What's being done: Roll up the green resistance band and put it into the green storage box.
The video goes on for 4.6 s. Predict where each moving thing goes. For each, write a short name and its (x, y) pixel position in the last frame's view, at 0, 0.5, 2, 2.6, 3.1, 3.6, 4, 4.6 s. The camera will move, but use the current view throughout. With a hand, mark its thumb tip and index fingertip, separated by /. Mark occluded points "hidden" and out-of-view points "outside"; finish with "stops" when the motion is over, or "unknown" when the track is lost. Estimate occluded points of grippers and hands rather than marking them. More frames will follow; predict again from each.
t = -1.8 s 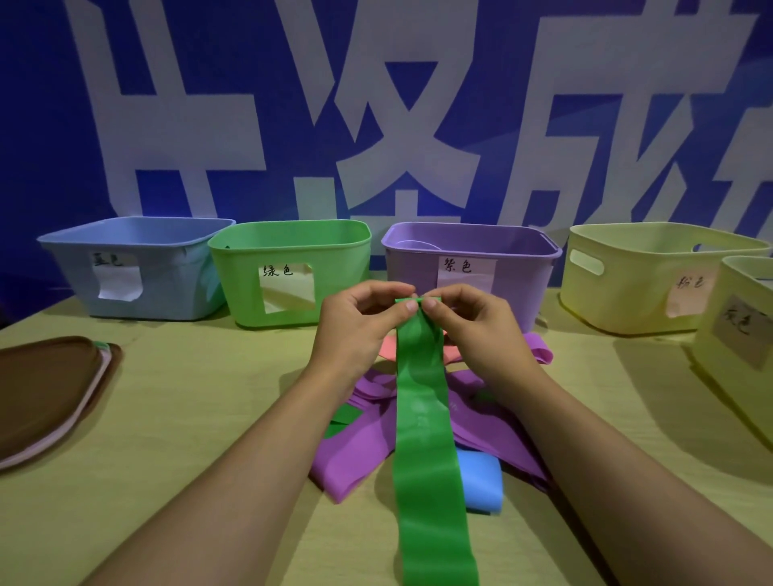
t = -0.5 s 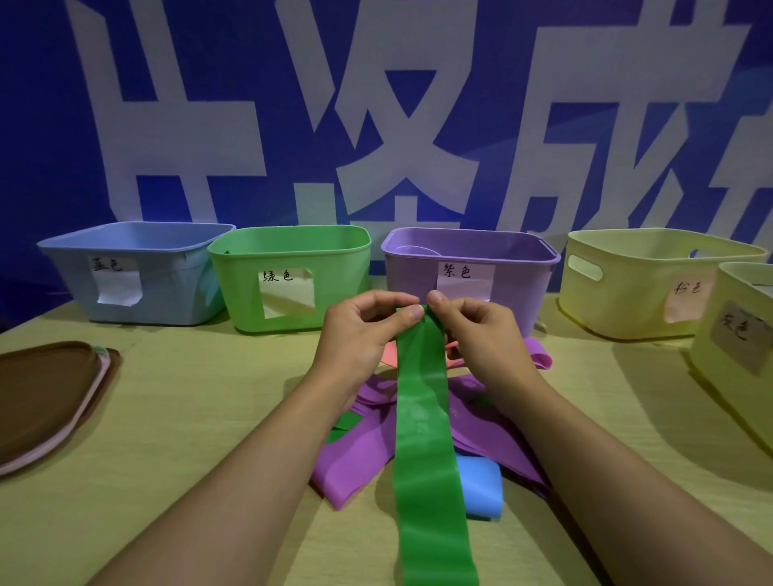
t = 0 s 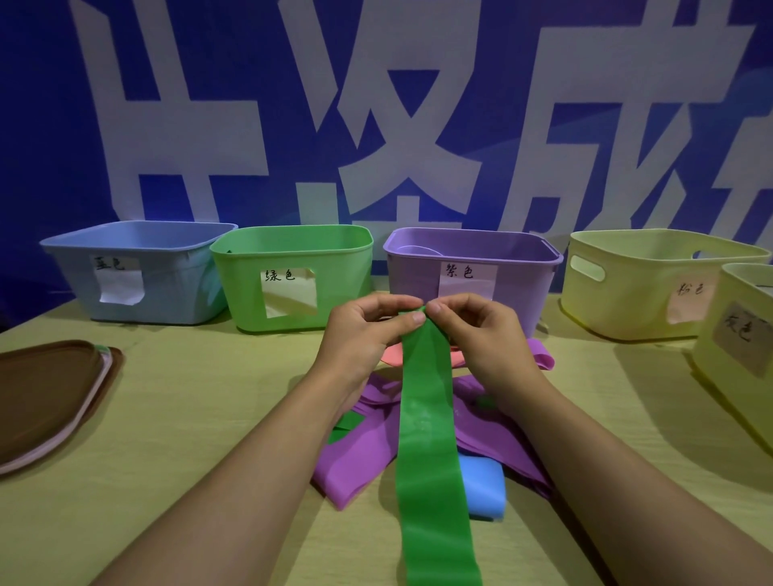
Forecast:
green resistance band: (430, 447) (432, 446) (429, 436) (430, 429) (433, 419) (427, 411) (430, 408) (430, 398)
right hand: (432, 308)/(428, 310) (437, 299)/(428, 311) (431, 321)/(426, 312) (434, 297)/(423, 334) (432, 314)/(426, 324) (430, 323)/(426, 318) (435, 296)/(424, 332) (430, 316)/(423, 329)

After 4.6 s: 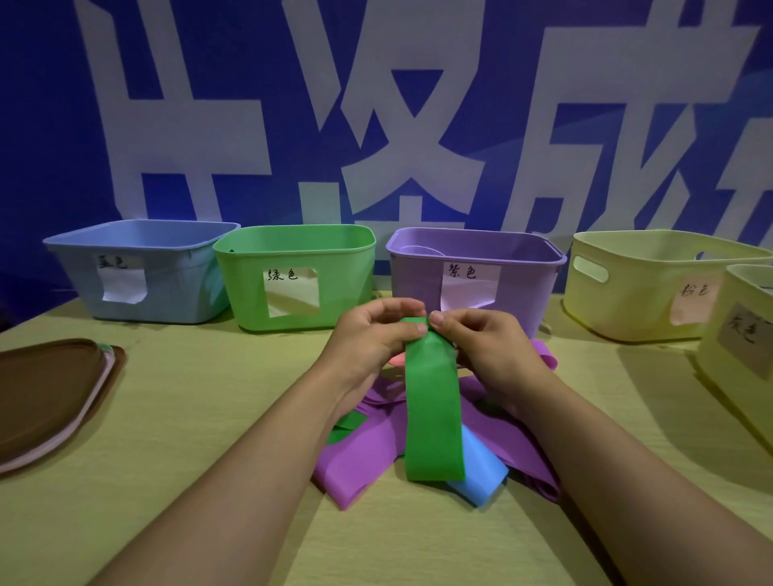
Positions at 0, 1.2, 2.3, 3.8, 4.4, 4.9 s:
green resistance band: (432, 399) (433, 384) (425, 359) (421, 342) (434, 340) (418, 329)
left hand: (424, 332)/(424, 311) (430, 330)/(427, 313) (420, 308)/(423, 322) (421, 310)/(424, 324) (431, 332)/(428, 315) (418, 301)/(428, 316)
right hand: (433, 316)/(425, 329) (435, 300)/(427, 336) (438, 293)/(424, 322) (432, 316)/(425, 317) (437, 301)/(428, 335) (432, 320)/(424, 324)

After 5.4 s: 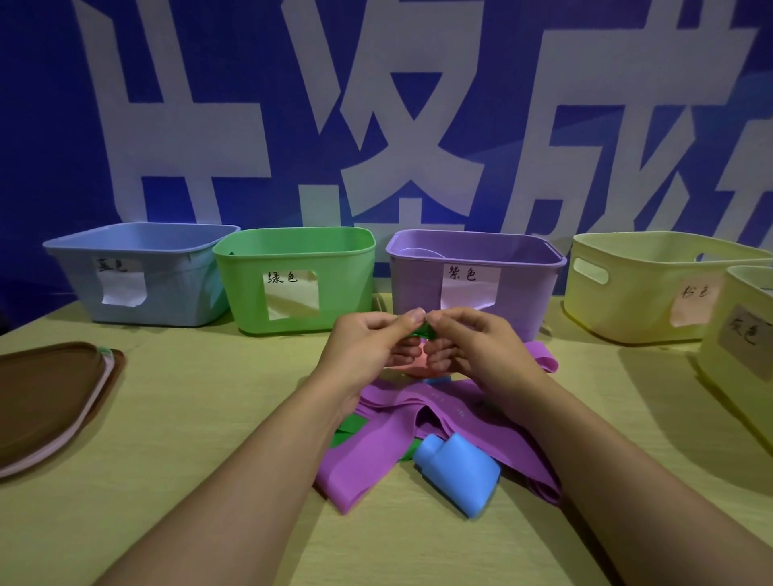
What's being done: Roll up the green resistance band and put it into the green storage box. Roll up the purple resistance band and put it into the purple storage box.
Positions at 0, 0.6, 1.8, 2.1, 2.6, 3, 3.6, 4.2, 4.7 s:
green resistance band: (423, 329) (421, 321) (390, 309) (359, 292) (321, 217) hidden hidden hidden hidden
purple resistance band: (469, 413) (469, 413) (469, 413) (469, 413) (469, 413) (469, 413) (469, 413) (371, 386) (364, 366)
left hand: (420, 315)/(421, 331) (430, 336)/(422, 314) (388, 300)/(395, 303) (359, 276)/(363, 282) (332, 224)/(314, 217) (323, 236)/(304, 224) (389, 300)/(384, 293) (367, 362)/(363, 363) (377, 325)/(373, 323)
right hand: (431, 317)/(424, 328) (435, 315)/(427, 326) (410, 318)/(411, 301) (412, 316)/(412, 305) (407, 316)/(402, 316) (405, 318)/(401, 317) (401, 333)/(407, 328) (390, 374)/(405, 375) (381, 364)/(393, 346)

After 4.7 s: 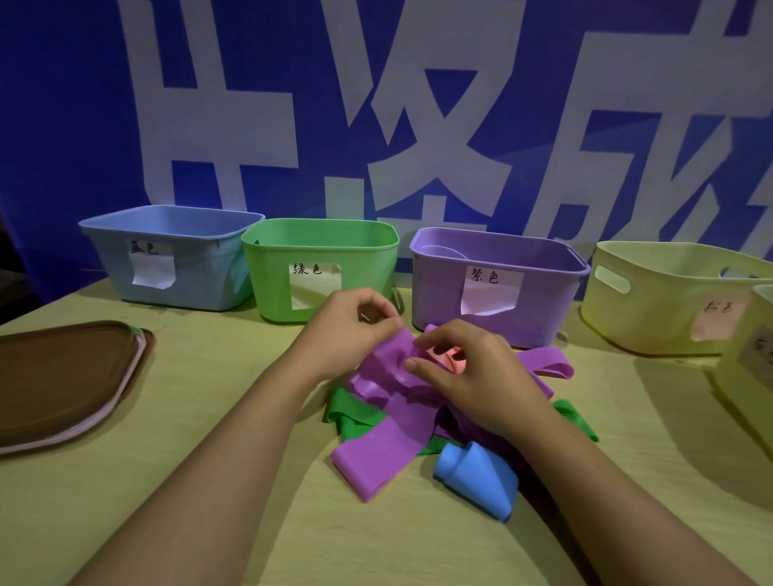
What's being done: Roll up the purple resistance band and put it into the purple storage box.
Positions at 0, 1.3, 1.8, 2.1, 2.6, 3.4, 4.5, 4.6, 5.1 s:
purple resistance band: (396, 366) (565, 254) hidden (493, 447) (445, 418) (434, 439) (440, 444) stops
left hand: (400, 323)/(397, 320) (474, 267)/(468, 261) (462, 246)/(466, 237) (439, 310)/(447, 297) (420, 289)/(423, 298) (426, 301)/(430, 303) (436, 320)/(432, 301) (437, 320)/(433, 302) (428, 305)/(431, 310)
right hand: (405, 361)/(416, 345) (503, 113)/(491, 129) (512, 53)/(498, 66) (466, 182)/(460, 187) (449, 282)/(441, 281) (441, 307)/(433, 303) (446, 303)/(434, 312) (446, 303)/(434, 311) (444, 308)/(439, 307)

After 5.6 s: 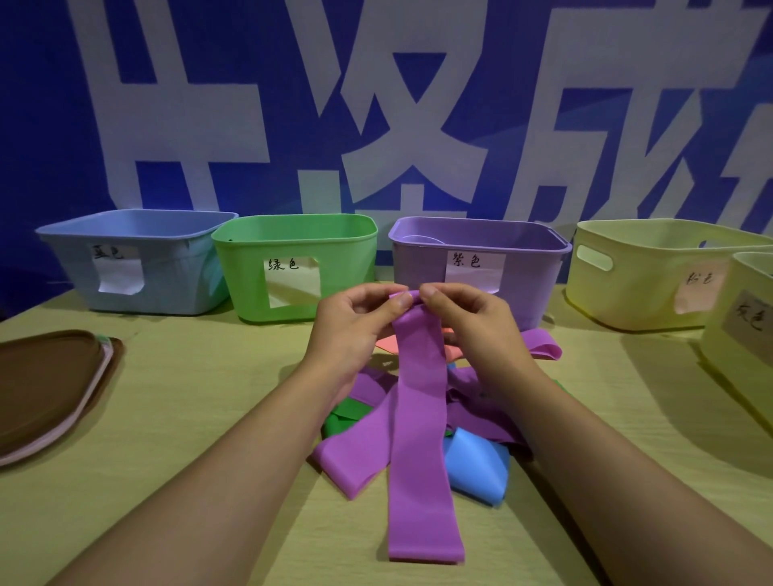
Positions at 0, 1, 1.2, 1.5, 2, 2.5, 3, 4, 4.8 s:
purple resistance band: (420, 425) (423, 424) (421, 420) (423, 419) (425, 413) (420, 414) (424, 409) (415, 396) (420, 386)
left hand: (409, 302)/(408, 292) (412, 295)/(419, 308) (413, 306)/(416, 307) (416, 312)/(418, 305) (418, 318)/(417, 301) (410, 297)/(417, 313) (420, 312)/(416, 305) (409, 299)/(421, 315) (419, 316)/(415, 309)
right hand: (426, 289)/(417, 295) (423, 297)/(416, 302) (420, 304)/(415, 300) (424, 284)/(414, 314) (423, 298)/(416, 313) (416, 306)/(411, 311) (426, 282)/(419, 325) (415, 309)/(411, 313) (420, 294)/(417, 327)

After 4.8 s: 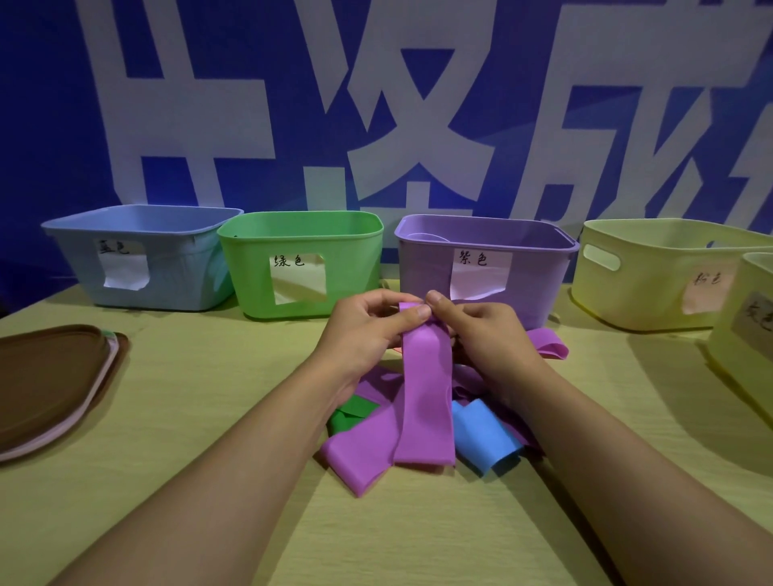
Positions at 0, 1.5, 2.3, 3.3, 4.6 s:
purple resistance band: (426, 384) (426, 357) (420, 347) (422, 336) (432, 330)
left hand: (425, 314)/(422, 307) (428, 316)/(426, 303) (419, 297)/(426, 304) (417, 291)/(429, 308) (423, 311)/(429, 304)
right hand: (428, 292)/(423, 325) (429, 288)/(422, 319) (438, 278)/(421, 316) (425, 302)/(418, 311) (426, 296)/(422, 319)

